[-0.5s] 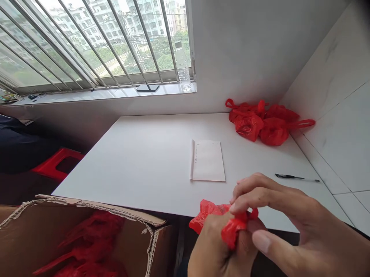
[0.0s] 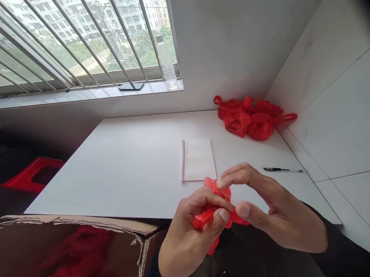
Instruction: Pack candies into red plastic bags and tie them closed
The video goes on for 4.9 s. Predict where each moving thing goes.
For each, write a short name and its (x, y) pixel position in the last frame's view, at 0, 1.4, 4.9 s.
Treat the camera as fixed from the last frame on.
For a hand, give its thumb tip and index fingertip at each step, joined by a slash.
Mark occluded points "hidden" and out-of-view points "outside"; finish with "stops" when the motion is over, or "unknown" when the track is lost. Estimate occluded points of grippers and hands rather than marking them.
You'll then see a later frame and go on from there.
red plastic bag: (216, 209) (207, 204) hidden
left hand: (227, 208)/(233, 214) (195, 194)/(186, 181) unknown
right hand: (231, 207)/(219, 198) (208, 188)/(206, 190) unknown

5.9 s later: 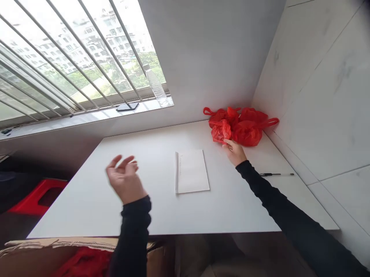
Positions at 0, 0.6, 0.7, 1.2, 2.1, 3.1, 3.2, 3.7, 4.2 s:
red plastic bag of candies: (221, 132) (219, 222) (219, 224) (215, 212) (220, 222) (209, 237) (209, 237) (211, 234) (210, 230)
right hand: (222, 144)/(222, 140) (229, 216)/(219, 210) (229, 212)/(222, 202) (243, 201)/(242, 200) (243, 217)/(244, 209) (232, 221)/(229, 219) (227, 230)/(225, 220) (226, 211)/(227, 209) (226, 189)/(230, 186)

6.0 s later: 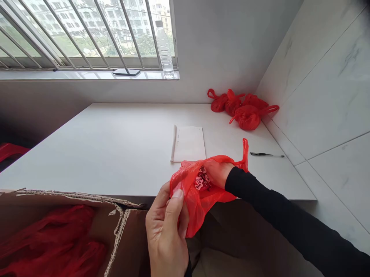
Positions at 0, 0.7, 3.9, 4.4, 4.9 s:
red plastic bag of candies: (200, 187) (204, 189) hidden hidden (209, 230)
left hand: (183, 190)/(180, 183) (185, 189)/(184, 194) unknown

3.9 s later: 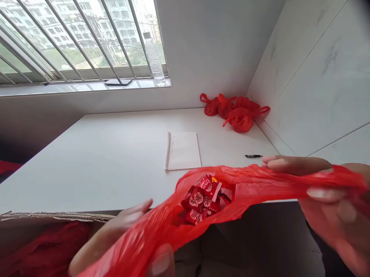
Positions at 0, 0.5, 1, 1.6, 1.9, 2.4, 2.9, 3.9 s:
red plastic bag of candies: hidden hidden (193, 259) (202, 193) (204, 199) (200, 183) (198, 184) (195, 187)

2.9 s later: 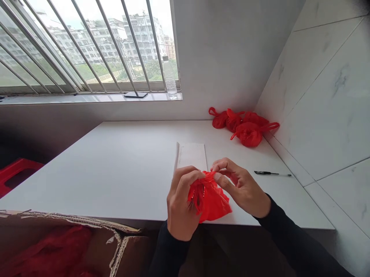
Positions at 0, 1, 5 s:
left hand: (203, 186)/(207, 178) (190, 189)/(188, 175) unknown
right hand: (216, 175)/(214, 179) (214, 177)/(204, 179) (211, 201)/(202, 191)

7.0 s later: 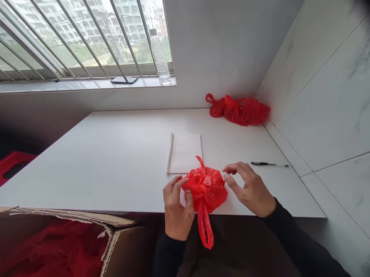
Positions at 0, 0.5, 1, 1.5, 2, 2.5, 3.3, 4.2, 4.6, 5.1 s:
red plastic bag with long handles: (206, 189) (200, 198) (199, 198) (199, 199) (199, 200) (198, 200) (199, 199) (198, 199) (197, 200) (197, 202)
left hand: (188, 191)/(190, 182) (187, 197)/(189, 196) (186, 196)/(187, 197) (185, 195)/(185, 191) (180, 197)/(175, 196) (173, 197)/(169, 192) (180, 201)/(175, 194) (176, 200)/(173, 192) (175, 202)/(172, 192) (176, 193)/(174, 186)
right hand: (226, 177)/(223, 174) (219, 185)/(220, 189) (216, 184)/(216, 187) (224, 182)/(222, 179) (234, 183)/(231, 181) (236, 185)/(233, 179) (238, 186)/(234, 176) (238, 186)/(234, 178) (243, 188)/(244, 176) (224, 205)/(216, 207)

